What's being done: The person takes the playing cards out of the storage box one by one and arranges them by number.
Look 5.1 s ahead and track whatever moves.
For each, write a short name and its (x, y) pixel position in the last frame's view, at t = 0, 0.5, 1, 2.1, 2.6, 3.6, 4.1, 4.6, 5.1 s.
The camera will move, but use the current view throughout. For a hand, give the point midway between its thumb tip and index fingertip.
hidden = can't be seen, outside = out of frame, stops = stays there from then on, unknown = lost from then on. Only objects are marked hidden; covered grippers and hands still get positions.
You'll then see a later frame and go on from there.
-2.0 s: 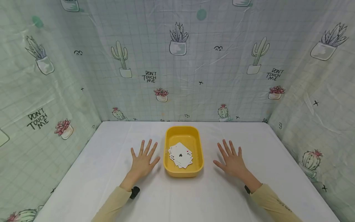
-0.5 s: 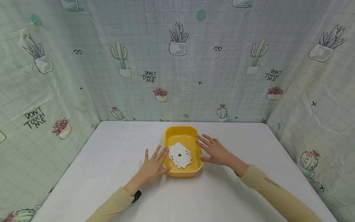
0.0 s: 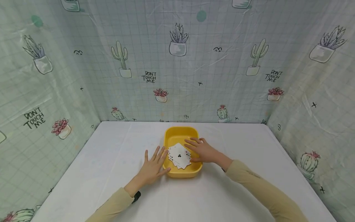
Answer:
right hand: (186, 153) (178, 158) (175, 159) (175, 159) (176, 161) (177, 162) (179, 161) stops

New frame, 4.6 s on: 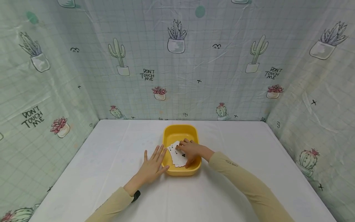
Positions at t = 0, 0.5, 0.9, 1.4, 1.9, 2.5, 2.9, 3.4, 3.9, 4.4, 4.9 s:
ace of clubs playing card: (184, 155) (184, 155) (184, 154) (185, 148) (194, 142) (207, 134) (212, 134) (211, 137) (210, 141) stops
right hand: (178, 159) (180, 159) (179, 157) (181, 151) (190, 144) (202, 136) (208, 135) (207, 138) (206, 142) stops

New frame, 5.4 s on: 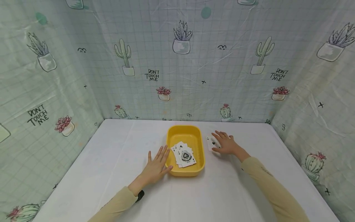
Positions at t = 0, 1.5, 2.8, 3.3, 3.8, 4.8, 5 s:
right hand: (211, 141) (192, 145) (182, 158) (182, 158) (182, 159) (183, 154) (184, 153)

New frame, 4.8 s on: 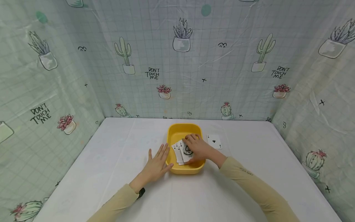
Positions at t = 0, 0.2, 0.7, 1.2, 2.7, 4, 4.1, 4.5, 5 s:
ace of spades playing card: (189, 150) (189, 149) (194, 147) (203, 143) (228, 138) (228, 140) stops
right hand: (183, 152) (184, 151) (189, 149) (198, 144) (225, 139) stops

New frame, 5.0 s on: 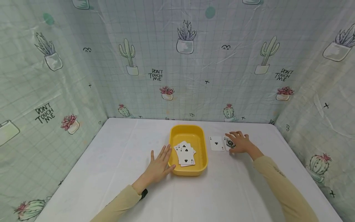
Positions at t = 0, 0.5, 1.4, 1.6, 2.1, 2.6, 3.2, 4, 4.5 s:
right hand: (227, 142) (216, 137) (197, 144) (193, 147) (186, 154) (184, 156) stops

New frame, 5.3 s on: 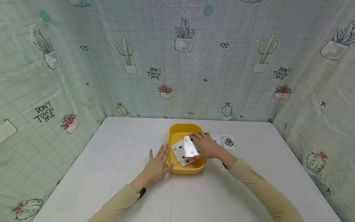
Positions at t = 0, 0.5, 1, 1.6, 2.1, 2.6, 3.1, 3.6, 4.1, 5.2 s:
two of spades playing card: (192, 146) (204, 144) (214, 145) (218, 153) (219, 158) stops
right hand: (189, 148) (201, 145) (211, 146) (215, 154) (216, 159) (215, 160) (215, 161) (216, 160) (216, 158) (204, 147)

